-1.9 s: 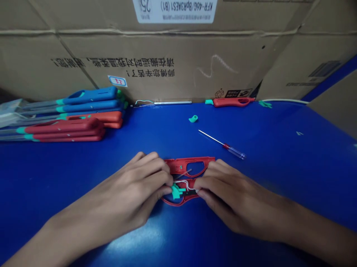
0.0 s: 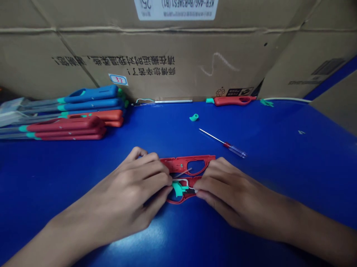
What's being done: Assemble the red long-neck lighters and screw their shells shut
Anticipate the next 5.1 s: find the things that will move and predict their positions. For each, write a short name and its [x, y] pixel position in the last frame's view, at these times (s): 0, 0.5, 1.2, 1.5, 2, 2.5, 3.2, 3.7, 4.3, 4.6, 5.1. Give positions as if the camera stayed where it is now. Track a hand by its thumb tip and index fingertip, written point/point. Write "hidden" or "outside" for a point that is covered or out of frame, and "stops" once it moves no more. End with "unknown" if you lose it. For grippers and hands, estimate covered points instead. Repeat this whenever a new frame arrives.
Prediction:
green lighter trigger: [178, 189] [180, 189] [180, 189] [180, 188] [180, 188] [179, 188] [177, 192] [176, 196] [179, 193] stops
left hand: [170, 184]/[172, 190] [177, 200]/[175, 188] [174, 196]/[175, 190] [176, 194]/[179, 186] [178, 196]/[180, 185] [177, 196]/[178, 187] [176, 198]/[180, 186] [181, 199]/[181, 200] [180, 201]/[186, 209] [175, 196]/[192, 185] [177, 197]/[189, 184]

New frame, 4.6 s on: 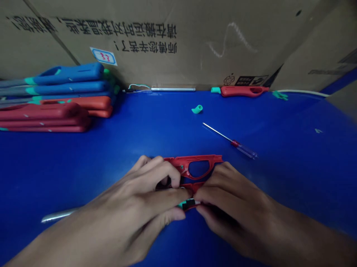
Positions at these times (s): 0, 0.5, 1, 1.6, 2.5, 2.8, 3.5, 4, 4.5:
red lighter shell half with internal parts: [194, 195] [194, 194] [198, 190] [199, 190] [200, 193] stops
green lighter trigger: [182, 203] [179, 203] [176, 197] [172, 190] [173, 195] [172, 195] hidden hidden hidden
black piezo igniter: [191, 202] [191, 202] [196, 202] [198, 208] [201, 218] [201, 216] [198, 214] [199, 216] [198, 210]
metal lighter neck tube with wires: [77, 211] [77, 212] [80, 211] [72, 217] [74, 217] [73, 219] [76, 217] [74, 220] [74, 225]
left hand: [174, 208]/[195, 194] [177, 209]/[192, 193] [175, 204]/[194, 195] [180, 205]/[192, 210] [182, 214]/[196, 219] [183, 214]/[199, 219] [182, 211]/[196, 210] [173, 197]/[189, 202] [176, 197]/[187, 208]
right hand: [205, 208]/[198, 211] [205, 204]/[195, 205] [210, 206]/[203, 211] [208, 218]/[201, 220] [209, 217]/[201, 222] [210, 217]/[203, 221] [208, 218]/[200, 221] [209, 219]/[197, 223] [207, 212]/[202, 218]

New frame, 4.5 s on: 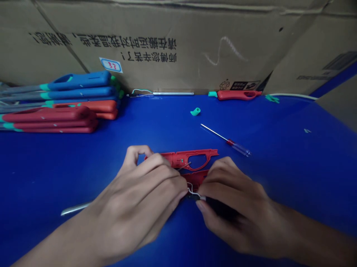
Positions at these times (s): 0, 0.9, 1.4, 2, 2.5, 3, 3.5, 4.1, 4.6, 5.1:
red lighter shell half with internal parts: [195, 183] [194, 183] [193, 181] [192, 180] [194, 180] [194, 182] [194, 186] [195, 187] [194, 189] [193, 194]
green lighter trigger: hidden [178, 184] [179, 183] [178, 181] [176, 182] [176, 184] [177, 191] [179, 194] [179, 198] [178, 203]
black piezo igniter: [195, 197] [193, 189] [195, 186] [193, 186] [195, 186] [194, 189] [194, 192] [197, 195] [197, 198] [194, 201]
metal lighter neck tube with wires: [93, 204] hidden hidden hidden [110, 181] stops
left hand: [176, 186]/[185, 195] [171, 194]/[181, 198] [175, 193]/[176, 183] [173, 186]/[175, 182] [174, 188]/[176, 172] [174, 189]/[175, 180] [174, 196]/[177, 188] [178, 200]/[179, 191] [176, 201]/[178, 196] [175, 207]/[178, 203]
right hand: [203, 199]/[198, 203] [203, 192]/[196, 190] [205, 189]/[198, 191] [204, 188]/[194, 188] [204, 187]/[197, 189] [204, 190]/[197, 194] [205, 194]/[203, 198] [206, 197]/[203, 201] [206, 201]/[202, 203] [204, 205]/[194, 206]

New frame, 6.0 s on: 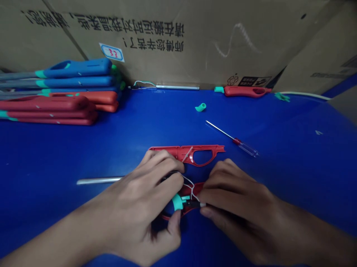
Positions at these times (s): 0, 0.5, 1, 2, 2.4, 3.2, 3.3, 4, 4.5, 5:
black piezo igniter: [195, 204] [192, 204] [192, 203] [188, 202] [187, 200] [185, 201] [185, 201] [189, 202] stops
metal lighter neck tube with wires: [108, 179] [99, 177] [99, 178] [93, 180] [94, 179] [90, 185] stops
left hand: [176, 206]/[180, 202] [176, 205]/[175, 206] [176, 205]/[176, 206] [173, 205]/[174, 203] [170, 201]/[178, 197] [171, 202]/[178, 199] [172, 201]/[179, 199] [175, 205]/[180, 200] [178, 208]/[177, 194] [171, 201]/[180, 205]
right hand: [207, 209]/[198, 211] [207, 206]/[198, 210] [207, 203]/[199, 209] [209, 204]/[204, 212] [205, 206]/[203, 212] [219, 218]/[196, 207] [222, 216]/[196, 206] [212, 206]/[200, 211] [208, 205]/[203, 208] [212, 203]/[200, 206]

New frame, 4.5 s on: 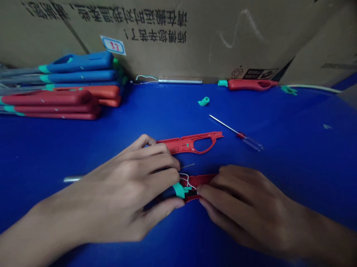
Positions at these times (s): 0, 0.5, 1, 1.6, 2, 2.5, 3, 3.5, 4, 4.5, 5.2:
green lighter trigger: [180, 191] [184, 192] [182, 187] [181, 185] [185, 187] [187, 189] stops
metal lighter neck tube with wires: [96, 177] [97, 177] [96, 174] [96, 173] [96, 174] [96, 175] [97, 176] [95, 178] [94, 177] [93, 179] [91, 184]
left hand: [182, 199]/[180, 186] [174, 192]/[184, 196] [174, 183]/[191, 179] [177, 185]/[193, 178] [176, 187]/[184, 190] [176, 192]/[186, 191] [177, 186]/[190, 190] [176, 189]/[186, 197] [174, 189]/[188, 196] [178, 187]/[190, 190] [179, 190]/[193, 188]
right hand: [212, 197]/[206, 200] [216, 195]/[203, 198] [214, 190]/[202, 197] [211, 189]/[200, 195] [210, 190]/[199, 193] [208, 194]/[197, 196] [208, 195]/[200, 198] [210, 193]/[197, 195] [210, 190]/[201, 197] [208, 194]/[198, 195] [206, 194]/[192, 192]

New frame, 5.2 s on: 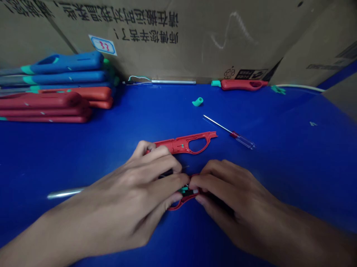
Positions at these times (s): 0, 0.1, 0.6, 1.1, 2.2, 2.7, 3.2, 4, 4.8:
green lighter trigger: [184, 190] [183, 190] [183, 190] [184, 190] [182, 192] [181, 194] [181, 193] [181, 195] [176, 194]
metal lighter neck tube with wires: [81, 191] [80, 192] [79, 193] [82, 193] [80, 196] [77, 198] [72, 202] [69, 203] [90, 197]
left hand: [175, 192]/[188, 189] [174, 191]/[183, 192] [170, 188]/[183, 190] [165, 192]/[186, 188] [176, 193]/[181, 197] [176, 194]/[177, 202] [178, 192]/[175, 203] [181, 195]/[180, 198] [147, 190]/[158, 183]
right hand: [201, 194]/[188, 193] [201, 194]/[189, 195] [202, 190]/[192, 197] [201, 193]/[192, 195] [199, 198]/[191, 197] [201, 200]/[200, 212] [205, 196]/[191, 202] [204, 196]/[191, 200] [200, 195]/[189, 194]

